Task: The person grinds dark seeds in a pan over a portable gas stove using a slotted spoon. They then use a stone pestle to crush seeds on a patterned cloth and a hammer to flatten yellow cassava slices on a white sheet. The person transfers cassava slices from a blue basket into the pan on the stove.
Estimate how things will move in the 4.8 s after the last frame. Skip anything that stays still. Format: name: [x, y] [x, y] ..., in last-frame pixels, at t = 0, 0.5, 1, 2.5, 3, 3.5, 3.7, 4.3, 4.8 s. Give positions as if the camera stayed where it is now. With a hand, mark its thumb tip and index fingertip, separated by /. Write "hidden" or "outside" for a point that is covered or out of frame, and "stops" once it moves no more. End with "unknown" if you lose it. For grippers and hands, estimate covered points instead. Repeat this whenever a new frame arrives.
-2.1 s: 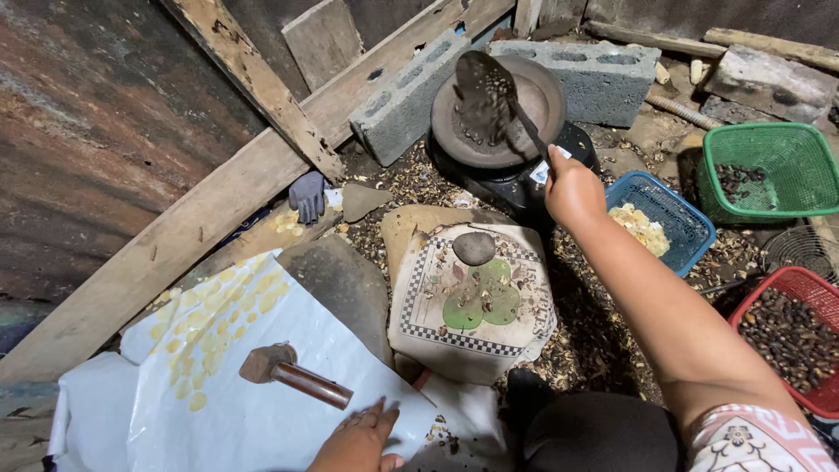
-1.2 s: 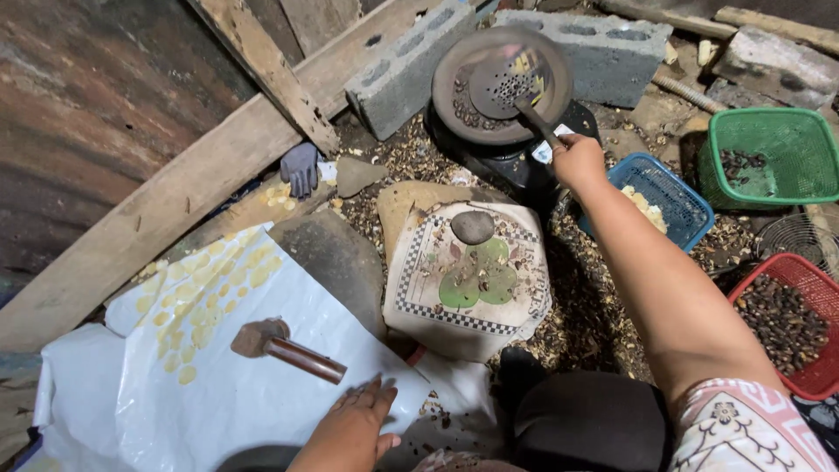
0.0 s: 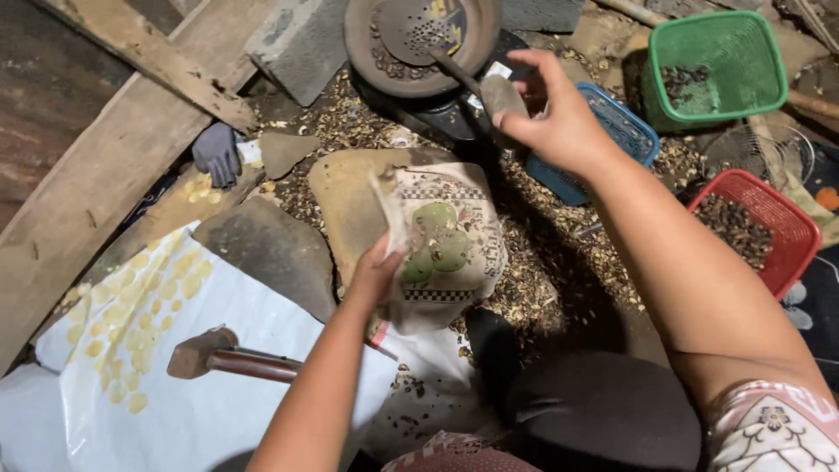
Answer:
slotted metal spoon: [437, 52] [437, 52] [437, 52] [455, 27] [453, 44] [435, 48] [432, 53] [423, 53] [428, 60]
round grey stone pestle: [503, 102] [482, 122] [421, 260] stops
apple-print cloth with checkered border: [439, 245] [437, 233] [416, 247] stops
left hand: [402, 248]/[395, 225] [386, 231]/[378, 195] [400, 288]/[388, 280] [398, 301]/[386, 266] [397, 298]/[387, 265] [397, 299]/[386, 268] [396, 299]/[385, 269] [398, 297]/[389, 266] [380, 274]/[384, 270]
right hand: [502, 123]/[514, 55] [483, 152]/[478, 72] [411, 259]/[404, 235] [490, 103]/[492, 84] [505, 98]/[507, 89] [490, 111]/[492, 98] [497, 116]/[499, 103] [490, 116]/[495, 102] [499, 130]/[501, 112]

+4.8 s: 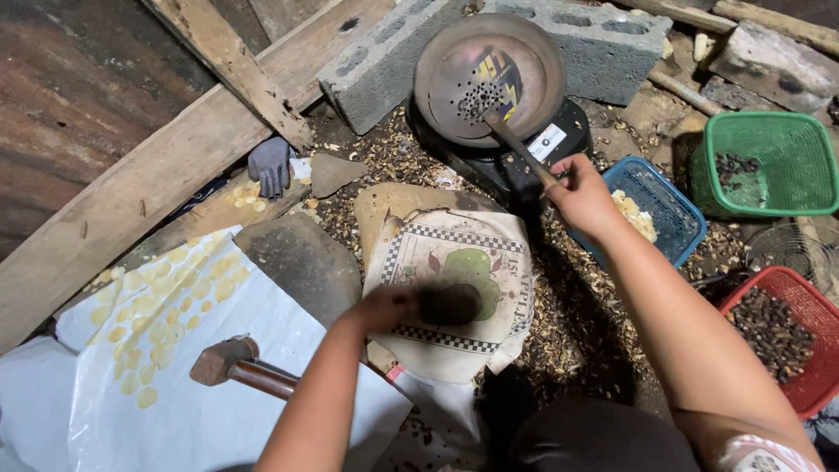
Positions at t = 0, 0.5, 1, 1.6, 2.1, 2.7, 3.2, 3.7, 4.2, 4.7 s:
slotted metal spoon: [489, 114] [466, 121] [505, 105] stops
round grey stone pestle: [458, 303] [458, 303] [453, 293] [498, 264] [466, 277] [468, 283] [448, 266] [444, 275] [488, 262] [498, 267]
small handful of dark roasted seeds: [482, 97] [391, 231] hidden hidden hidden hidden hidden hidden [451, 284] hidden
left hand: [408, 309]/[411, 305] [383, 218]/[392, 213] [400, 281]/[410, 277] [458, 282]/[462, 276] [433, 284]/[432, 273] [445, 286]/[438, 258] [429, 295]/[419, 290] [417, 288]/[416, 283] [415, 283]/[417, 279] [428, 276]/[421, 257]
right hand: [550, 190]/[554, 173] [560, 209]/[562, 180] [445, 276]/[430, 279] [484, 277]/[492, 251] [460, 287]/[462, 261] [465, 294]/[457, 268] [443, 280]/[440, 252] [437, 291]/[432, 263] [483, 281]/[481, 250] [435, 288]/[423, 276]

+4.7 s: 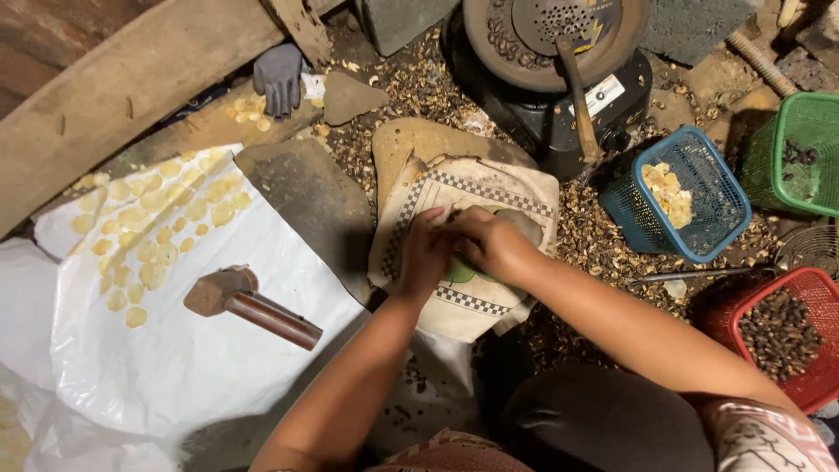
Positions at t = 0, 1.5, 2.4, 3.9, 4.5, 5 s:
metal hammer: [248, 304] [248, 304] [223, 205] [249, 237] [229, 239] [215, 235]
left hand: [448, 231]/[443, 209] [138, 258]/[156, 238] [232, 240]/[240, 235] [187, 259]/[180, 243] [185, 286]/[154, 266] [177, 290]/[160, 273]
right hand: [458, 246]/[446, 232] [242, 320]/[243, 290] [197, 236]/[224, 231] [229, 257]/[266, 234] [218, 260]/[244, 242] [201, 254]/[231, 238]

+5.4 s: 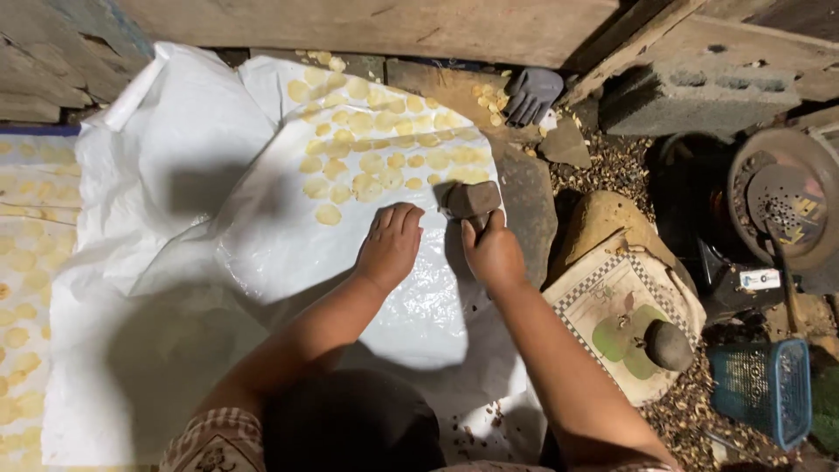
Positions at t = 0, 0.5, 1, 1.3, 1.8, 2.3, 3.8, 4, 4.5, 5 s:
slotted metal spoon: [770, 226] [770, 226] [770, 226] [770, 226] [796, 217] [807, 245] [816, 214] [805, 231] [827, 205] [801, 225]
metal hammer: [476, 212] [467, 193] [469, 230] [474, 245] stops
left hand: [421, 227]/[422, 210] [422, 229]/[424, 215] [413, 265]/[414, 242] [327, 331]/[339, 304] [407, 368]/[410, 292] [534, 433]/[549, 379] [542, 446]/[556, 401] stops
right hand: [466, 227]/[489, 227] [463, 210]/[484, 211] [461, 248]/[485, 240] [652, 291]/[644, 284] [801, 296]/[800, 284] [817, 314]/[819, 305] [822, 320]/[838, 299] [809, 322]/[825, 304] [835, 309]/outside [814, 302]/[812, 291]

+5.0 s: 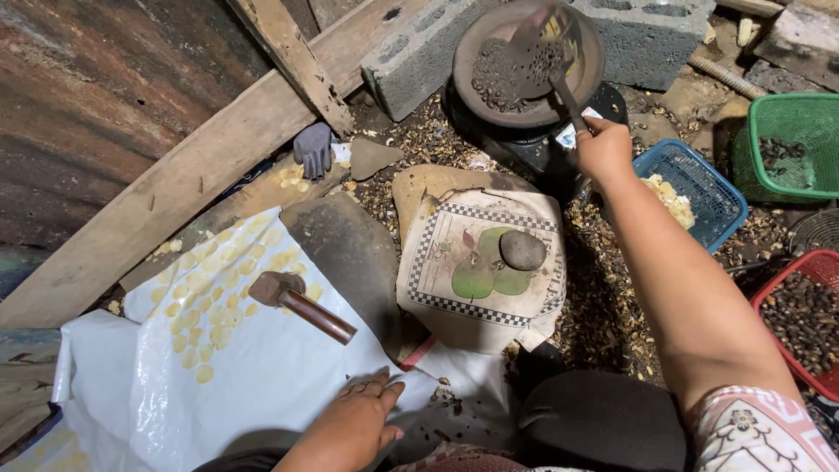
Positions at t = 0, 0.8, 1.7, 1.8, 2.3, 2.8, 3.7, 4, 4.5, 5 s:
slotted metal spoon: [554, 75] [558, 80] [545, 85] [540, 83] [520, 92] [536, 89] [531, 98] [530, 103] [490, 143] [529, 94]
small handful of dark roasted seeds: hidden hidden hidden hidden hidden hidden [524, 82] [523, 85] [457, 137] [467, 205]
left hand: [395, 434]/[398, 386] [395, 434]/[399, 387] [395, 436]/[397, 388] [395, 438]/[397, 389] [396, 432]/[396, 387] [393, 437]/[397, 390] [405, 431]/[401, 384] [436, 348]/[437, 334] [410, 167]/[430, 174] [476, 272]/[466, 266]
right hand: [583, 134]/[583, 124] [599, 134]/[592, 129] [596, 141]/[596, 140] [595, 140]/[594, 139] [581, 146]/[580, 139] [596, 143]/[594, 139] [594, 152]/[598, 148] [593, 159]/[599, 154] [596, 214]/[599, 197] [553, 190]/[550, 180]

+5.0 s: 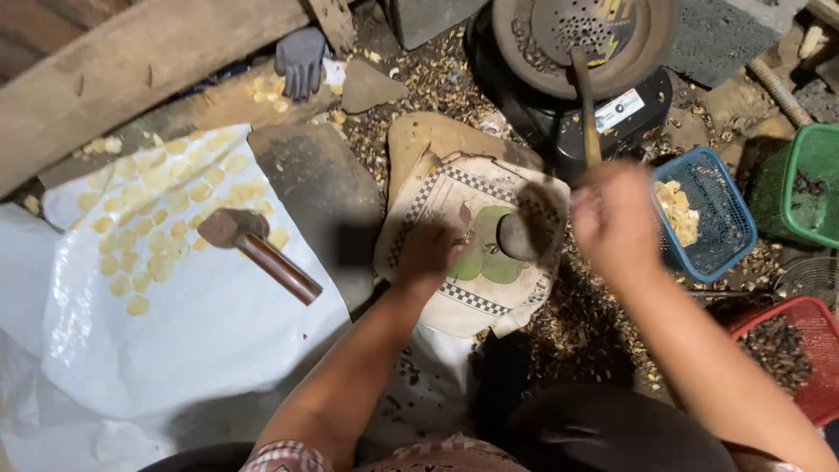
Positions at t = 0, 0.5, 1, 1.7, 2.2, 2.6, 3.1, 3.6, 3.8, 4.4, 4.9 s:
round grey stone pestle: [520, 237] [520, 243] [475, 229] [457, 241] [464, 234] [445, 233] [455, 237] [445, 221] [443, 222] [484, 199] [484, 199]
small handful of dark roasted seeds: [474, 178] [466, 241] [437, 241] hidden hidden hidden hidden hidden hidden [450, 247] [450, 247]
left hand: [462, 250]/[453, 240] [453, 248]/[448, 239] [439, 245]/[438, 233] [443, 244]/[438, 227] [444, 240]/[440, 231] [426, 245]/[419, 237] [441, 240]/[431, 230] [446, 263]/[414, 224] [446, 264]/[415, 226] [439, 250]/[431, 229] [439, 231]/[442, 247]
right hand: [579, 185]/[579, 172] [515, 259]/[521, 230] [471, 240]/[478, 216] [460, 256]/[456, 225] [460, 248]/[465, 220] [449, 248]/[445, 216] [459, 255]/[458, 225] [447, 236]/[451, 209] [447, 237]/[450, 211] [466, 253]/[470, 244] [472, 252]/[481, 259]

